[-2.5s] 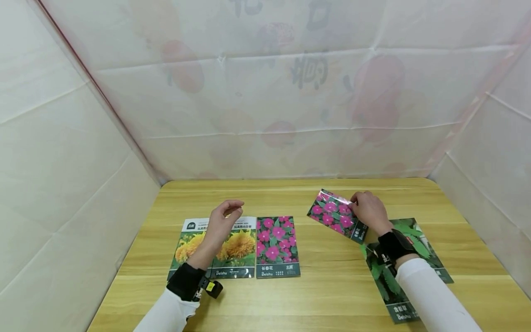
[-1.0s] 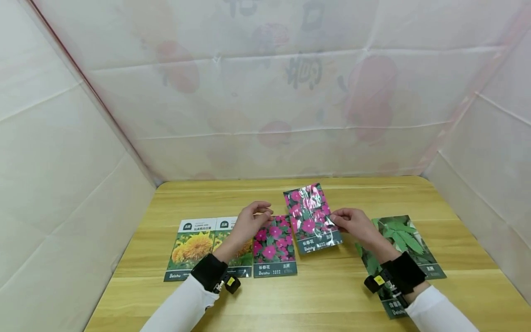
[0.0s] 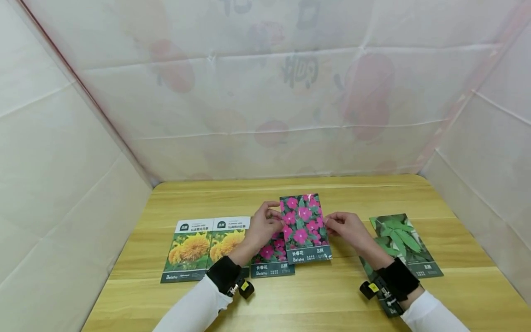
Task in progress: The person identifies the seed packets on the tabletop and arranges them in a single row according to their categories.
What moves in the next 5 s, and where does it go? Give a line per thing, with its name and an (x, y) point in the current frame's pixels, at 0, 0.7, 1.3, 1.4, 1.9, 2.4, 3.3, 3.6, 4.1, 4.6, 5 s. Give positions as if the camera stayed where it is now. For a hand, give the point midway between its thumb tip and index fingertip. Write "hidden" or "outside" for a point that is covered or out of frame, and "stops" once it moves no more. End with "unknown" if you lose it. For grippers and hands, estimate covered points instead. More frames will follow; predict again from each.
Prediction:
pink periwinkle flower seed packet: (304, 229) (314, 236) (314, 240) stops
green mimosa leaf seed packet: (392, 272) (392, 272) (392, 272) (392, 272) (392, 272) (392, 272) (393, 273) (397, 270) (403, 260) stops
left hand: (278, 215) (270, 215) (259, 215) (259, 215) (257, 216) (255, 214) (245, 214) (243, 212) stops
right hand: (321, 223) (329, 227) (328, 231) (328, 232) (332, 232) (363, 217) (380, 242) (383, 243) (392, 237) (400, 233) (402, 232)

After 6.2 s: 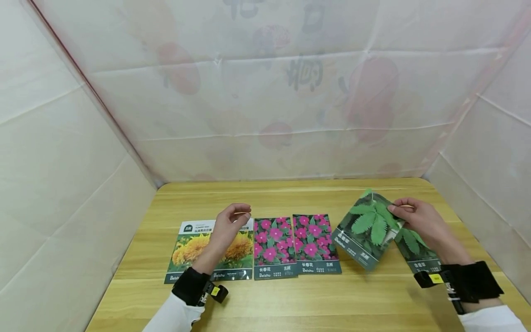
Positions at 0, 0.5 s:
green mimosa leaf seed packet: (369, 230) (342, 213)
left hand: (244, 212) (258, 212)
right hand: (389, 208) (369, 200)

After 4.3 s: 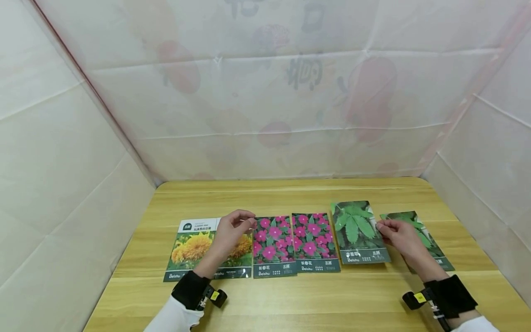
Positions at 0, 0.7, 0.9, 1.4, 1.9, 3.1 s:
right hand: (377, 227) (374, 232) (374, 233) (393, 224) (416, 230) (432, 222)

